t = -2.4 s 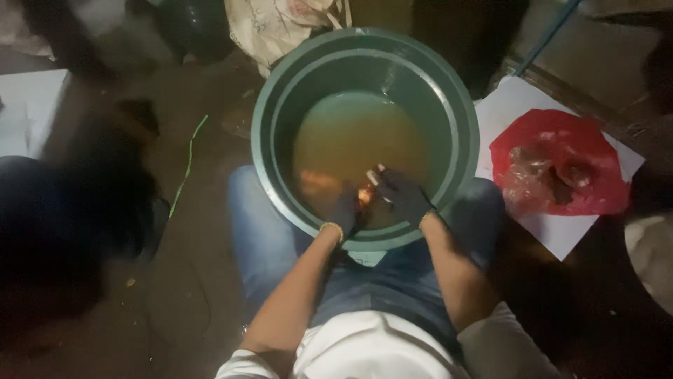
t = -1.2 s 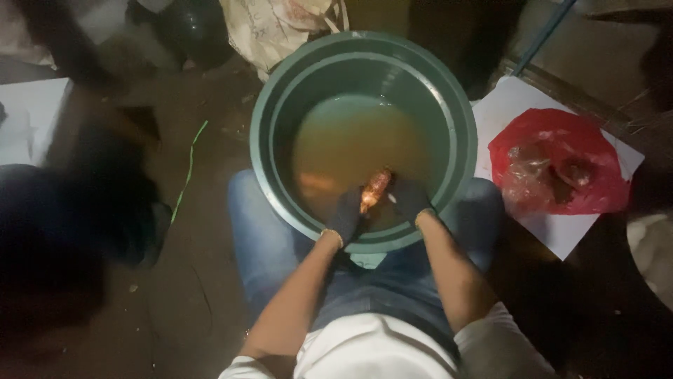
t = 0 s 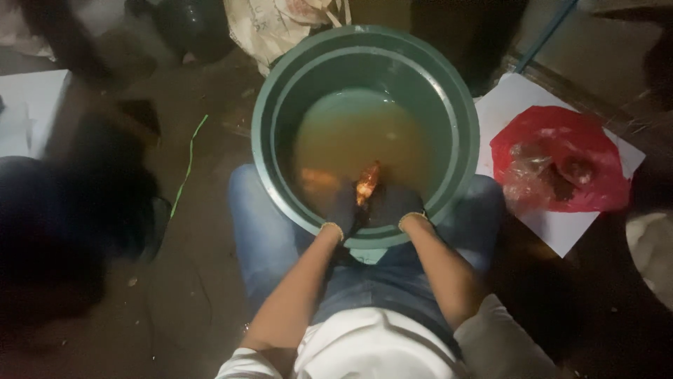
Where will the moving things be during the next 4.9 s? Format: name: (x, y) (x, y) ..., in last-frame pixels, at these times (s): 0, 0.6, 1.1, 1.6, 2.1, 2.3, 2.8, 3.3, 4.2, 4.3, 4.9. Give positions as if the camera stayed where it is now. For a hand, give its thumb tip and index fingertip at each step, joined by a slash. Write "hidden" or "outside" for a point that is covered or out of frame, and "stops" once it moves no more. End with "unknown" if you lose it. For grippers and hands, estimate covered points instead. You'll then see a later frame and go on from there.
shiny copper-colored piece: (367, 184) (355, 182) (360, 181) (365, 190) (369, 193) (363, 193) (358, 186) (358, 184) (356, 177) (361, 186) (357, 182)
small scrubbing pad: hidden hidden (381, 199) (385, 180) (385, 177) (379, 185) (373, 178) (365, 178) (359, 184) (366, 179) (365, 176)
left hand: (333, 172)/(339, 177) (357, 192)/(353, 187) (362, 184)/(358, 187) (365, 200)/(357, 189) (373, 204)/(362, 199) (365, 197)/(357, 199) (364, 192)/(350, 191) (360, 183)/(351, 181) (345, 176)/(331, 175) (349, 179)/(332, 173) (349, 181)/(340, 171)
right hand: (370, 198)/(378, 190) (379, 203)/(392, 206) (377, 204)/(391, 207) (383, 183)/(387, 181) (382, 185)/(386, 175) (385, 201)/(386, 188) (376, 196)/(380, 195) (370, 201)/(369, 182) (356, 195)/(361, 183) (362, 188)/(366, 178) (372, 187)/(374, 183)

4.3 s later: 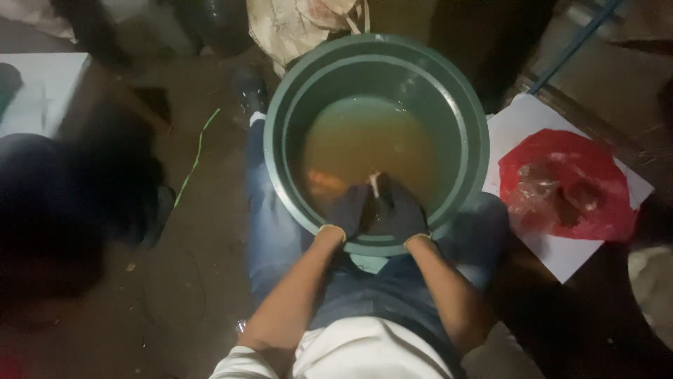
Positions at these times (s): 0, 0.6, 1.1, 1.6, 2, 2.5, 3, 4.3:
shiny copper-colored piece: (370, 191) (367, 186) (374, 191) (369, 193) (369, 187) (377, 190) (361, 179) (364, 189)
small scrubbing pad: (377, 184) (376, 181) (383, 184) (375, 187) (374, 195) (393, 183) (383, 191) (383, 194)
left hand: (359, 183)/(342, 175) (360, 184)/(350, 173) (362, 199)/(362, 192) (375, 181)/(373, 185) (362, 198)/(360, 190) (366, 190)/(368, 200) (364, 187)/(349, 185) (344, 191)/(324, 180)
right hand: (373, 192)/(377, 183) (382, 193)/(384, 188) (383, 195)/(383, 195) (384, 199)/(386, 188) (376, 207)/(378, 197) (385, 181)/(399, 198) (379, 197)/(392, 201) (380, 200)/(393, 206)

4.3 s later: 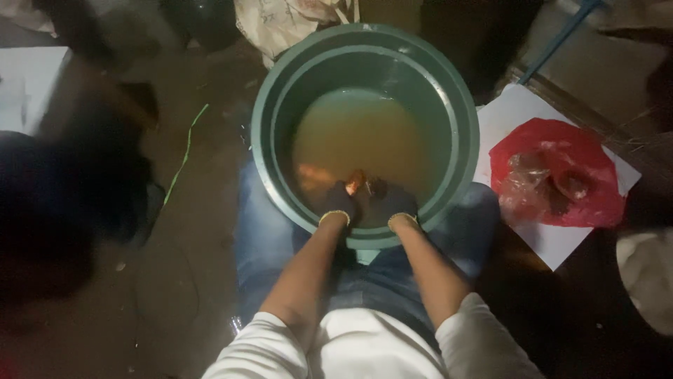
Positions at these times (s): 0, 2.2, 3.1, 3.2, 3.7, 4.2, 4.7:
left hand: (334, 185)/(315, 174) (343, 169)/(344, 187) (362, 179)/(357, 183) (363, 172)/(357, 178) (362, 179)/(359, 187) (359, 194)/(354, 180) (351, 163)/(332, 169)
right hand: (371, 193)/(384, 200) (354, 201)/(363, 197) (368, 175)/(370, 177) (359, 180)/(362, 180) (364, 187)/(372, 191) (354, 207)/(369, 193) (356, 203)/(367, 189)

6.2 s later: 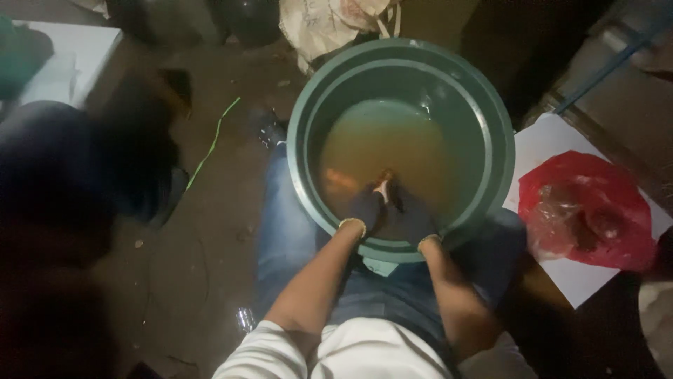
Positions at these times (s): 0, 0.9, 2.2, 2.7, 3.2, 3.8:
shiny copper-colored piece: (384, 181) (364, 167) (379, 185) (384, 191) (384, 184) (381, 179)
left hand: (384, 186)/(383, 194) (365, 165)/(367, 169) (381, 202)/(375, 193) (385, 196)/(368, 182) (387, 191)/(381, 201) (384, 185)/(374, 191)
right hand: (387, 201)/(396, 189) (391, 198)/(399, 196) (384, 209)/(394, 196) (393, 212)/(399, 200) (395, 202)/(397, 197) (396, 205)/(398, 207)

